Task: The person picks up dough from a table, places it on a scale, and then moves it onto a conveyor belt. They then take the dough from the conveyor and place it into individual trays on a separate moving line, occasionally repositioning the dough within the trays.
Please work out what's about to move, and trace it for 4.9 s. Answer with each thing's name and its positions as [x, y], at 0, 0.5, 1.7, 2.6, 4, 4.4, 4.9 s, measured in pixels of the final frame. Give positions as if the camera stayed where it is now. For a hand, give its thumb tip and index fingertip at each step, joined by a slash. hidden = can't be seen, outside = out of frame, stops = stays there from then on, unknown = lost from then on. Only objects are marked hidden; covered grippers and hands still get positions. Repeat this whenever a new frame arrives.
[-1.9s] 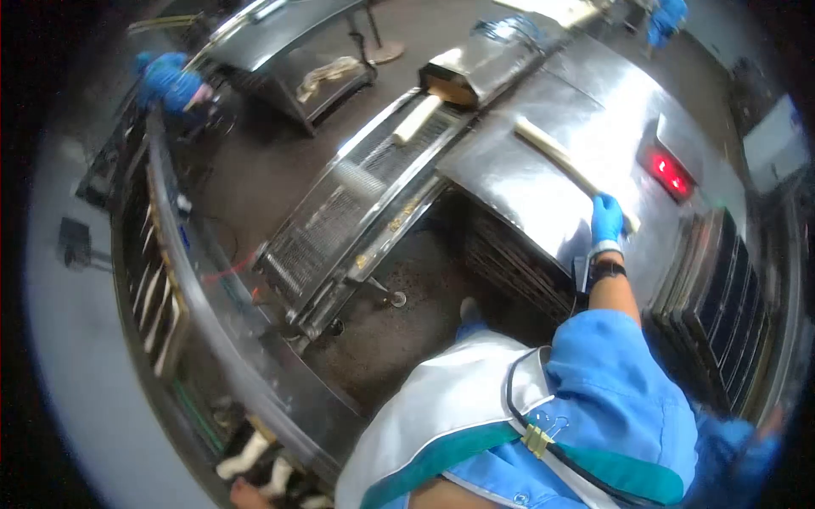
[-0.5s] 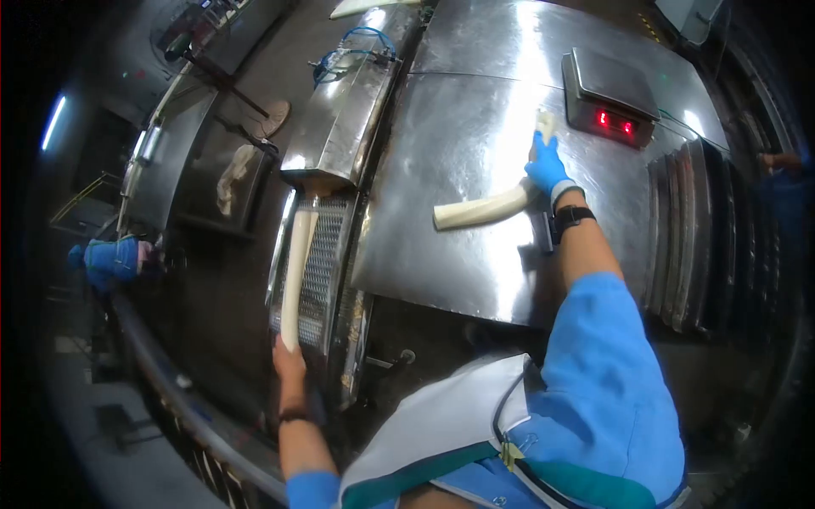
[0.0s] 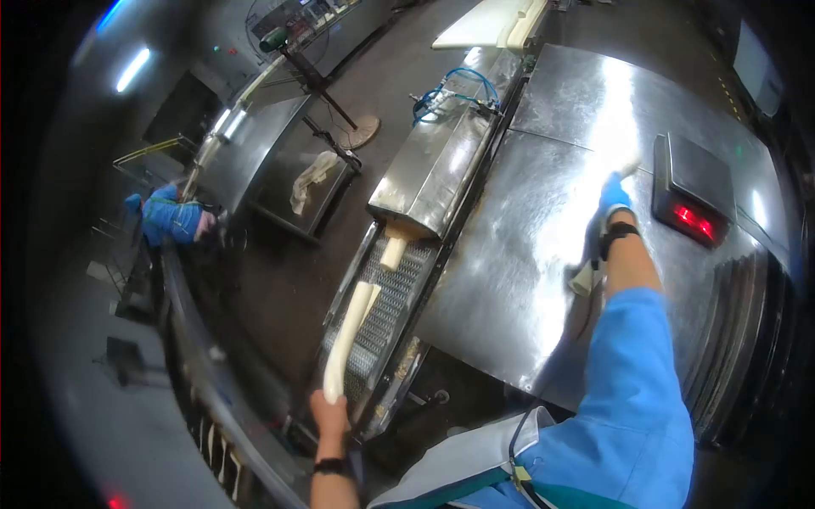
long dough log: [593, 255] [522, 274] [522, 274] [522, 274] [536, 240] [536, 239] [397, 358]
long dough log: [345, 338] [492, 288] [701, 121] [522, 242] stops
long dough log: [393, 252] [393, 252] [370, 287] [494, 289] [499, 288] [503, 300] [386, 444]
long dough log: hidden hidden hidden [412, 253] [363, 324] [332, 378] outside
left hand: [341, 395]/[328, 391] [486, 376]/[478, 345] [346, 356]/[339, 340] [479, 347]/[473, 326] [376, 337]/[365, 328] [354, 360]/[342, 358] outside
right hand: [604, 175]/[601, 189] [498, 279]/[485, 264] [714, 137]/[703, 117] unknown

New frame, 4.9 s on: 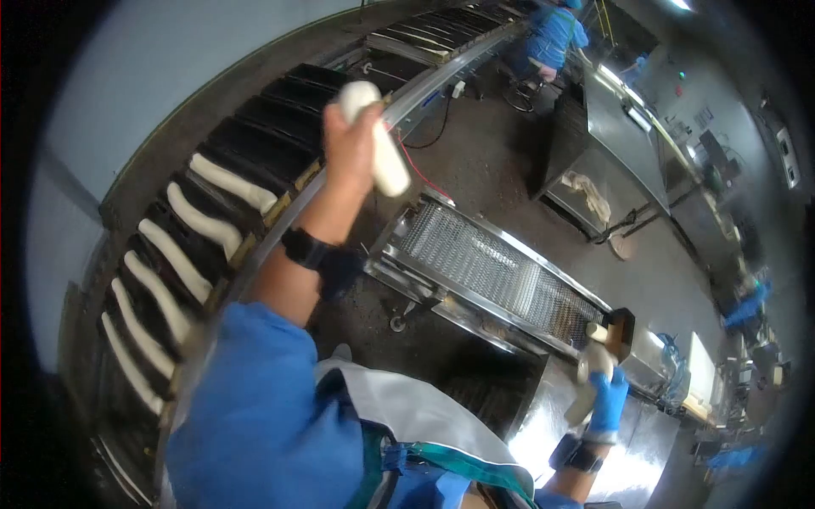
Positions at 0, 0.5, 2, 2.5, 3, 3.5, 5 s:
long dough log: [601, 369] [280, 113] [162, 211] stops
long dough log: [585, 388] [251, 141] [163, 217] [141, 241] stops
long dough log: [376, 140] [217, 175] [119, 234] [119, 234] [119, 234] [119, 234] hidden
long dough log: [596, 332] hidden [255, 135] [199, 192] [199, 236] [171, 253] [95, 380]
long dough log: hidden hidden hidden hidden [580, 306] [580, 306] [552, 263]
left hand: [379, 107]/[367, 107] [238, 174]/[242, 174] [226, 250]/[224, 256] [220, 198]/[214, 194] [193, 233]/[192, 231] [209, 244]/[193, 234] [511, 254]/[515, 240]
right hand: [599, 374]/[604, 361] [370, 79]/[364, 55] [357, 132]/[370, 102] [456, 226]/[456, 207] [539, 441]/[541, 444] [551, 412]/[569, 425] [578, 452]/[605, 441]

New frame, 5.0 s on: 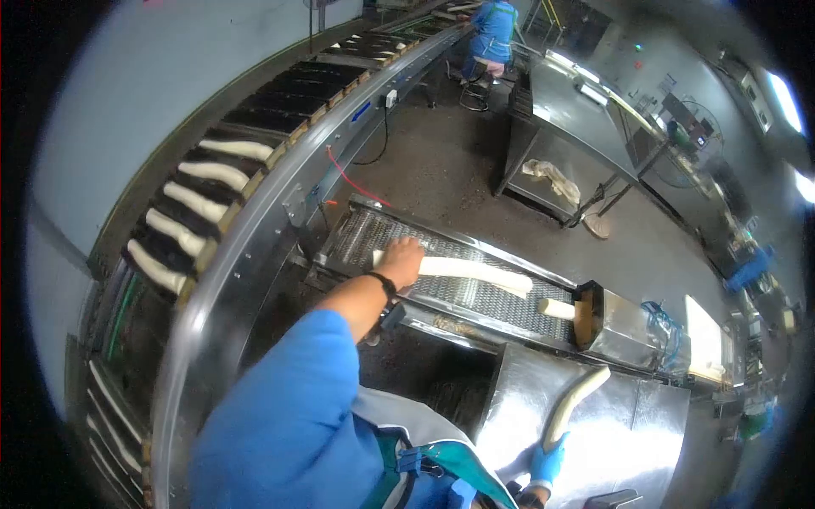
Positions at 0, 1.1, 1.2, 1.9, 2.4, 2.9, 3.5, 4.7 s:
long dough log: [567, 405] [293, 115] [242, 120] [196, 175] [171, 205] [155, 230] [159, 229] [134, 216]
long dough log: [456, 268] [201, 167] [200, 176] [171, 206] [146, 275] stops
long dough log: [558, 309] hidden hidden [492, 276] [284, 125] [181, 214] stops
long dough log: hidden hidden hidden hidden hidden [513, 285] [527, 285] [185, 179]
left hand: [417, 267]/[421, 254] [230, 157]/[227, 154] [228, 173]/[223, 167] [198, 193]/[202, 194] [219, 234]/[212, 223] [206, 256]/[204, 260] [202, 259]/[201, 261] [199, 232]/[193, 234]
right hand: [542, 448]/[572, 433] [316, 108]/[314, 104] [273, 108]/[270, 104] [431, 250]/[440, 246] [254, 100]/[272, 76] [431, 248]/[429, 234] [502, 281]/[512, 280] [497, 258]/[499, 251]

